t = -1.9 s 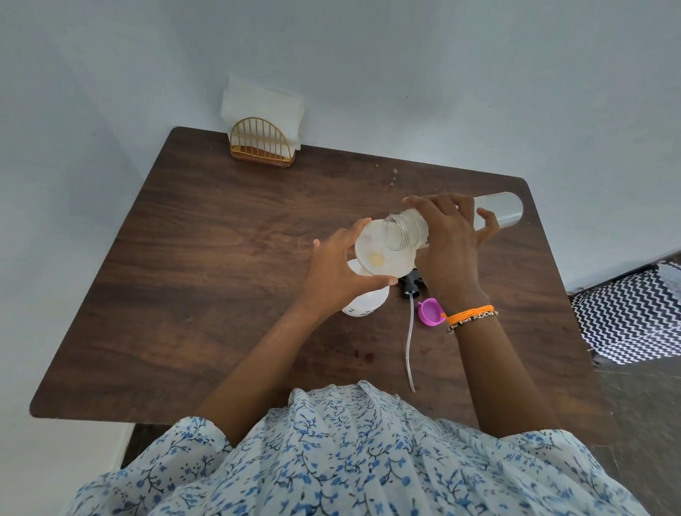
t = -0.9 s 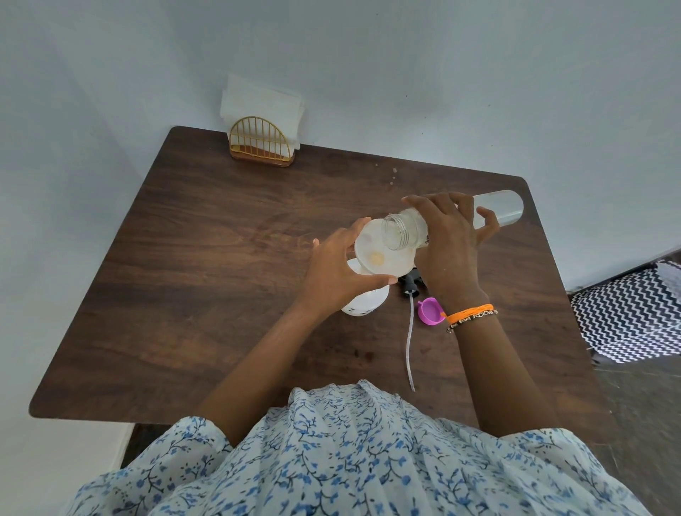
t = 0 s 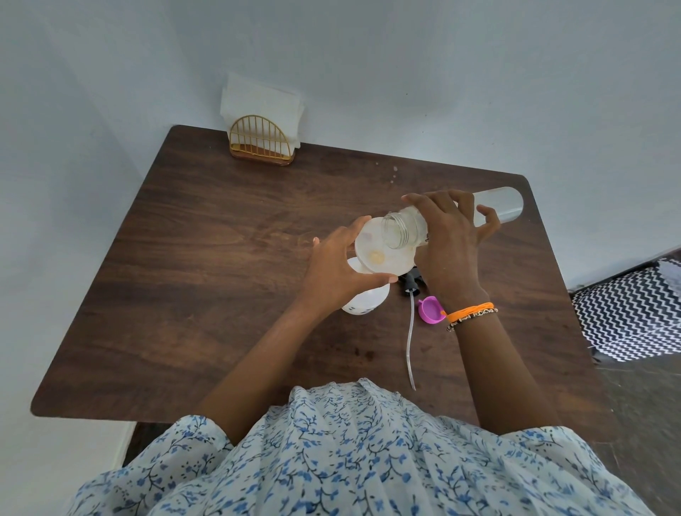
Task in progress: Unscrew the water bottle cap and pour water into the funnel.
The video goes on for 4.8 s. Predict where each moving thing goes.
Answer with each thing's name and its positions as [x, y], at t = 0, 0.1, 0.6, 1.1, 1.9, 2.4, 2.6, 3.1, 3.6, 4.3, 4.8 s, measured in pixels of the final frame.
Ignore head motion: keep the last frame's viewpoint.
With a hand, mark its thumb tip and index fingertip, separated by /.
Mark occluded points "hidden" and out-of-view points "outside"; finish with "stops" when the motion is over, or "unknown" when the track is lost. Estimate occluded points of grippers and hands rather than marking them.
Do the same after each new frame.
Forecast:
right hand: [433, 247]/[408, 200] [433, 248]/[409, 201] [430, 247]/[408, 199] [431, 246]/[409, 200] [429, 245]/[410, 199] [429, 244]/[410, 199] [430, 243]/[410, 199] [432, 244]/[410, 199] [433, 246]/[410, 200] [432, 246]/[411, 199] [413, 225]/[421, 191]

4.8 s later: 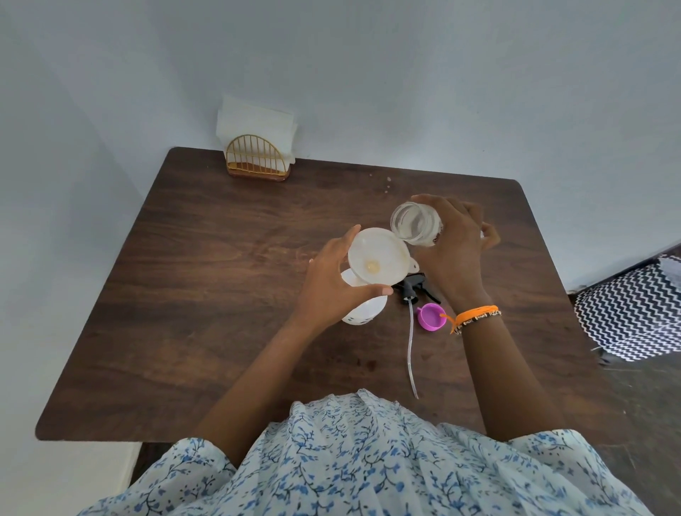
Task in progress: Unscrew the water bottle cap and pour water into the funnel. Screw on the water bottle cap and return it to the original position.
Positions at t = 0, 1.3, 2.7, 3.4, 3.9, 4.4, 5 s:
clear plastic water bottle: [447, 226] [442, 145] [429, 104] [435, 34] [431, 1] outside outside
purple bottle cap: [431, 317] [431, 317] [497, 114] outside outside outside outside
left hand: [392, 285]/[358, 222] [450, 166]/[432, 121] [441, 107]/[417, 66] [438, 31]/outside outside outside outside
right hand: [405, 235]/[410, 201] [451, 126]/[477, 108] [464, 128]/[488, 95] outside outside outside outside

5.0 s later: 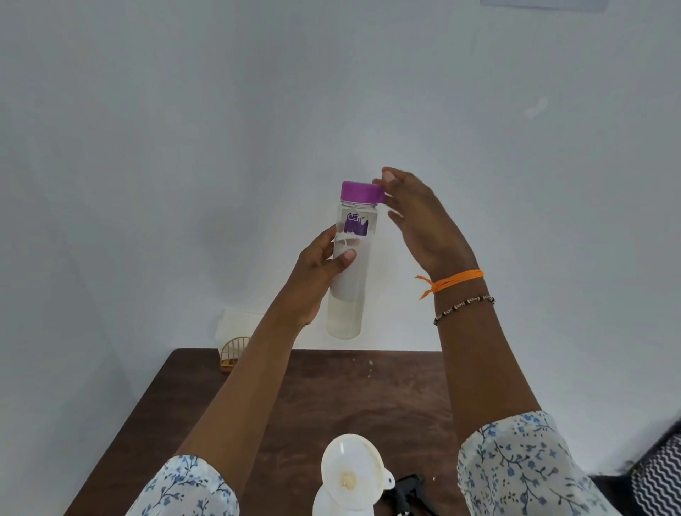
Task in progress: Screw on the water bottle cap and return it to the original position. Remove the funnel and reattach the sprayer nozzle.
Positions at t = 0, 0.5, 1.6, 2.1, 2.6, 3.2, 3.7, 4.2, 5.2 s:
clear plastic water bottle: [351, 267] [360, 270] [361, 300] [341, 342] [317, 337] [310, 335] stops
purple bottle cap: [362, 193] [370, 196] [375, 238] [350, 289] [320, 306] [312, 305] stops
white plastic funnel: [352, 471] [352, 471] [352, 471] [352, 471] [352, 471] [352, 471] [352, 471] [352, 471] [360, 452]
left hand: [354, 247]/[353, 222] [365, 251]/[364, 224] [374, 283]/[359, 264] [355, 331]/[338, 313] [308, 362]/[302, 349] [301, 355]/[296, 346] [308, 352]/[305, 342] [320, 409]/[328, 408] [350, 493]/[349, 465]
right hand: [385, 177]/[378, 172] [382, 195]/[372, 182] [364, 236]/[365, 222] [335, 304]/[346, 287] [308, 321]/[323, 304] [300, 316]/[314, 304] [308, 323]/[327, 309] [355, 390]/[349, 384] [383, 453]/[372, 428]

